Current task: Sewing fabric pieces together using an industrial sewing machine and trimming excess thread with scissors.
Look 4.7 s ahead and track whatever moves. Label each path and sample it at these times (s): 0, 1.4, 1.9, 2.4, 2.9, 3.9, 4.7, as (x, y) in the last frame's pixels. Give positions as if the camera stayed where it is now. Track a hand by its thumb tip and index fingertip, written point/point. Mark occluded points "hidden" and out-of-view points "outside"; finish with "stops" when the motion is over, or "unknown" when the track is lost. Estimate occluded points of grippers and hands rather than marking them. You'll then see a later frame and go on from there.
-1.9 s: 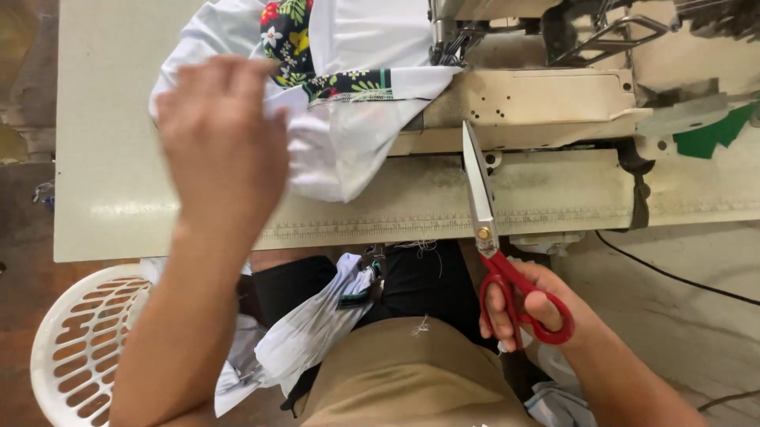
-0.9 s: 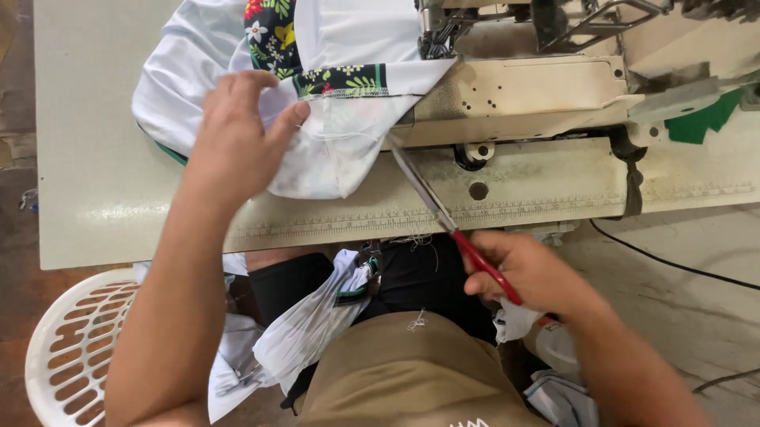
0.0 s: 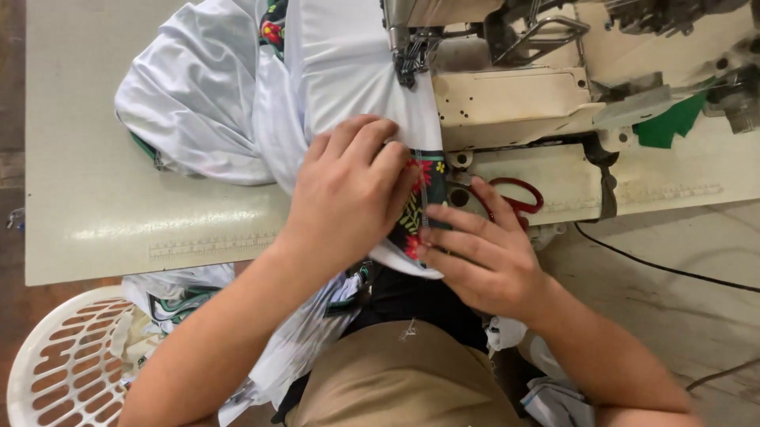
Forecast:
red-handled scissors: (473, 199) (473, 199) (473, 199) (473, 199) (473, 199) (452, 252) (432, 195)
white jersey with floral trim: (297, 119) (267, 98) (256, 104) (266, 95) (257, 93) (245, 95) (251, 103)
left hand: (412, 161)/(396, 159) (423, 108)/(380, 28) (420, 108)/(380, 25) (426, 107)/(372, 32) (372, 48)/outside (296, 116)/(303, 131) (294, 109)/(308, 119)

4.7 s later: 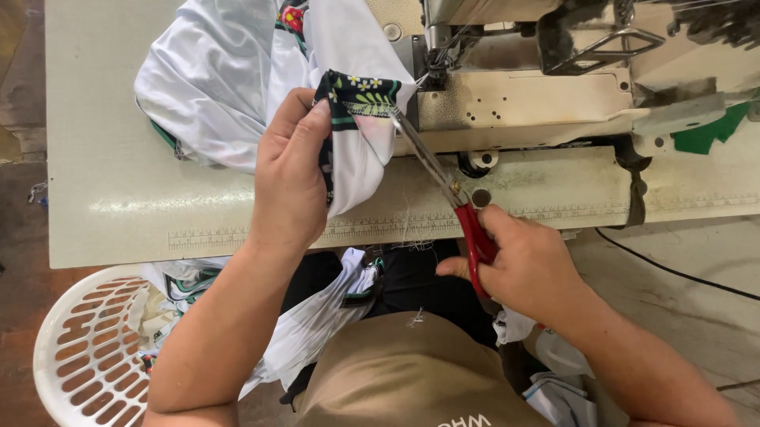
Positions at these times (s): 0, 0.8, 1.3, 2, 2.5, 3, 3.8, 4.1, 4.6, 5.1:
red-handled scissors: (457, 196) (458, 233) (526, 192) (536, 215) (524, 203) (515, 194) (456, 283) (392, 281) (392, 269) (390, 267)
white jersey with floral trim: (275, 95) (258, 116) (271, 143) (267, 165) (117, 227) (215, 194) (216, 201) stops
left hand: (320, 102)/(334, 113) (343, 198)/(342, 211) (281, 48)/(272, 26) (278, 274)/(284, 255) unknown
right hand: (441, 267)/(482, 246) (485, 304)/(525, 288) (564, 235)/(565, 200) (260, 165)/(247, 164) (244, 246)/(229, 202) (551, 211)/(558, 182) (489, 330)/(493, 333) (432, 313)/(430, 325) (430, 294)/(440, 313) (432, 292)/(442, 310)

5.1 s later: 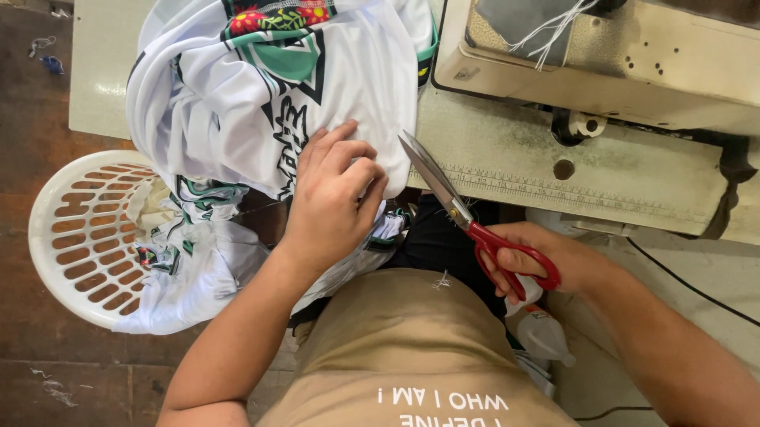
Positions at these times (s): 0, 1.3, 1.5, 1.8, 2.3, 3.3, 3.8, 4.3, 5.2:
red-handled scissors: (462, 216) (482, 185) (503, 190) (501, 189) (576, 163) (584, 157) stops
white jersey with floral trim: (275, 95) (278, 94) (277, 90) (277, 90) (305, 94) (388, 72) (436, 62) (434, 59) (430, 55)
left hand: (386, 174)/(377, 180) (385, 175)/(374, 182) (359, 158)/(349, 164) (364, 166)/(351, 158) outside unknown
right hand: (495, 253)/(491, 274) (489, 252)/(511, 244) (500, 253)/(552, 234) (501, 245)/(560, 231) (603, 221)/(615, 177) (507, 166)/(495, 152) (547, 158)/(534, 143) (555, 148)/(544, 130) (537, 159)/(538, 145)

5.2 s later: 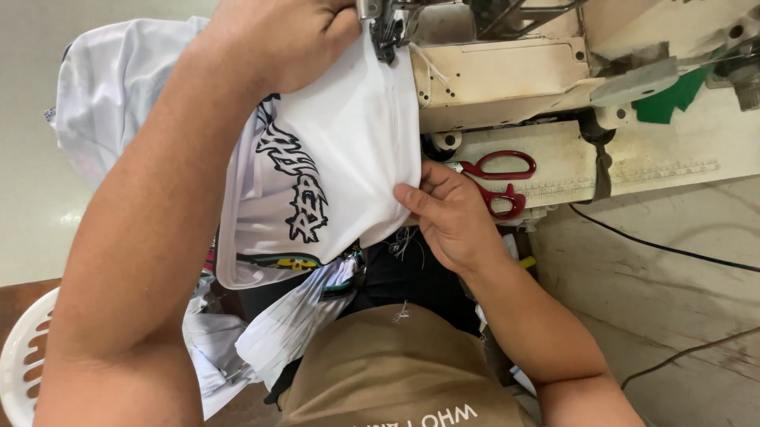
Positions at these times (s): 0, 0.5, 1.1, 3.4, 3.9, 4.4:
white jersey with floral trim: (267, 142) (272, 146) (241, 136) (233, 156) (245, 149) (261, 141)

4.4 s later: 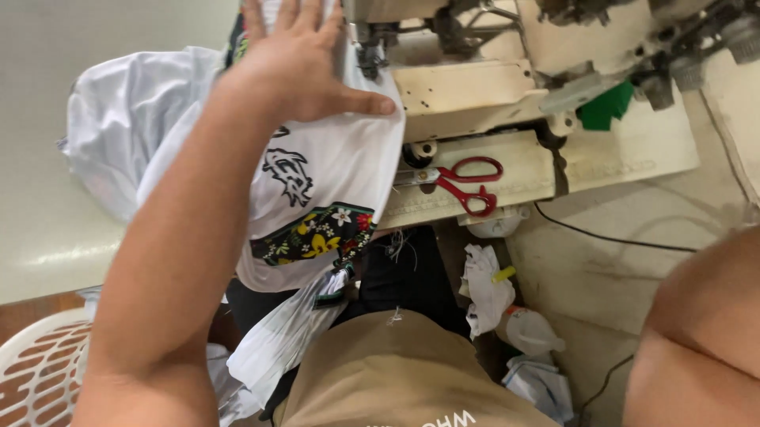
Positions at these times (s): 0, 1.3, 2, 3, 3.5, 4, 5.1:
red-handled scissors: (430, 176) (449, 207) (391, 198) (412, 195) (386, 249) (320, 272) (339, 262)
white jersey with floral trim: (261, 148) (217, 132) (211, 142) (193, 136) (185, 163) (143, 188) (160, 206)
left hand: (402, 106)/outside (351, 162)/(358, 156) (252, 118)/(262, 120) (250, 183)/(272, 192) (281, 227)/(282, 220) (173, 216)/(163, 194) (262, 221)/(254, 222)
right hand: outside/(713, 41) (490, 247)/(481, 230) (413, 251)/(405, 249) (448, 250)/(453, 246) (426, 301)/(434, 296) (350, 316)/(363, 323) (372, 280)/(366, 312)

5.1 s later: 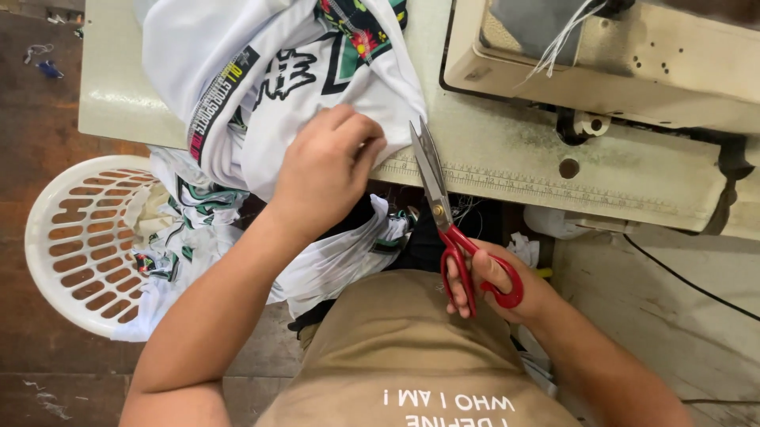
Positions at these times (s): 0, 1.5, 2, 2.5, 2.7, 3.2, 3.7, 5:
red-handled scissors: (441, 215) (421, 225) (417, 230) (409, 223) (417, 226) (413, 217) (457, 209) (450, 177)
white jersey with floral trim: (285, 83) (302, 80) (303, 88) (302, 92) (303, 91) (302, 88) (303, 87) (302, 79)
left hand: (383, 141)/(375, 139) (333, 129)/(331, 129) (355, 145)/(336, 150) (337, 148)/(336, 166) (351, 153)/(341, 160) (356, 153)/(338, 164) (385, 161)/(361, 135) (334, 117)/(342, 124)
right hand: (478, 251)/(449, 277) (455, 268)/(440, 288) (457, 272)/(442, 290) (450, 258)/(439, 278) (461, 260)/(448, 282) (458, 249)/(447, 271) (503, 260)/(472, 271) (453, 233)/(507, 224)

